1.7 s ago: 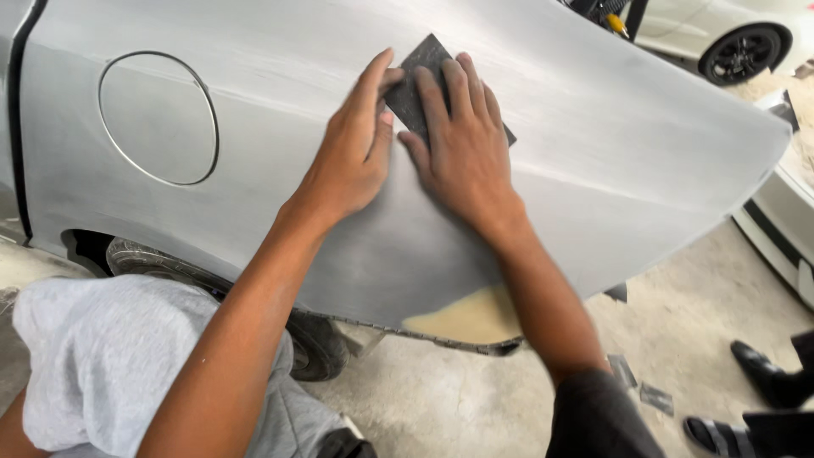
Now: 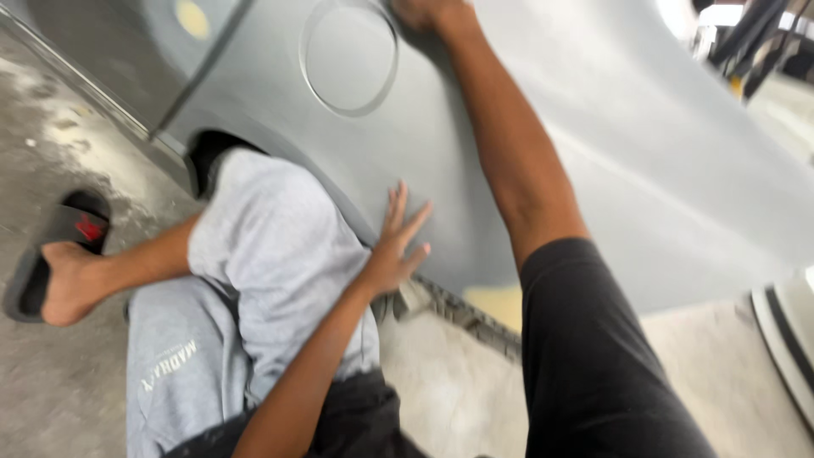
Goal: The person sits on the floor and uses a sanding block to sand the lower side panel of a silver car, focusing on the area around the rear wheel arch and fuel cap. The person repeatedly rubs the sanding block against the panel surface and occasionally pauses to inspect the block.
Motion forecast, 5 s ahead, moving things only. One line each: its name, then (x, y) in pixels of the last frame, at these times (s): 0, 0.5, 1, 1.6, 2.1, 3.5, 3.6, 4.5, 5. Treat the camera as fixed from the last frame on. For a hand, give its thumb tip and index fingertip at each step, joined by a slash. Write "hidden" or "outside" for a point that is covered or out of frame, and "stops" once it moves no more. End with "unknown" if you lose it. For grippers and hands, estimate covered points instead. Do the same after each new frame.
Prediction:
left hand: (432, 244)/(431, 201) (391, 213)/(390, 170) (269, 71)/(285, 52) (255, 73)/(267, 65) (217, 66)/(222, 43) (362, 39)/outside (361, 35)/outside (349, 39)/outside (291, 79)/(288, 43)

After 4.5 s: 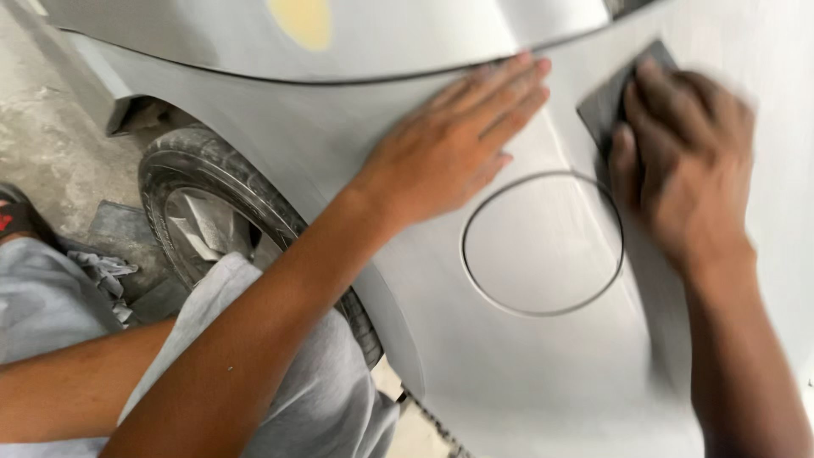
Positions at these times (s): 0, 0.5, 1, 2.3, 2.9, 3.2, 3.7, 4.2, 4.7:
dark gray sandpaper sheet: (651, 112) (634, 88) (644, 81) (670, 72) (670, 89) (692, 105) (675, 81) (645, 71) (666, 101)
left hand: (509, 159)/(546, 89) (405, 173)/(437, 138) (379, 178)/(414, 151) (381, 239)/(422, 245) (376, 244)/(420, 236) (365, 240)/(414, 227) (384, 241)/(427, 240) (383, 241)/(419, 244) (378, 246)/(411, 246)
right hand: (633, 115)/(635, 88) (590, 149)/(631, 70) (576, 149)/(636, 51) (621, 93)/(675, 9) (581, 124)/(659, 25) (585, 138)/(637, 44) (567, 173)/(616, 64) (583, 151)/(608, 64) (587, 135)/(613, 53)

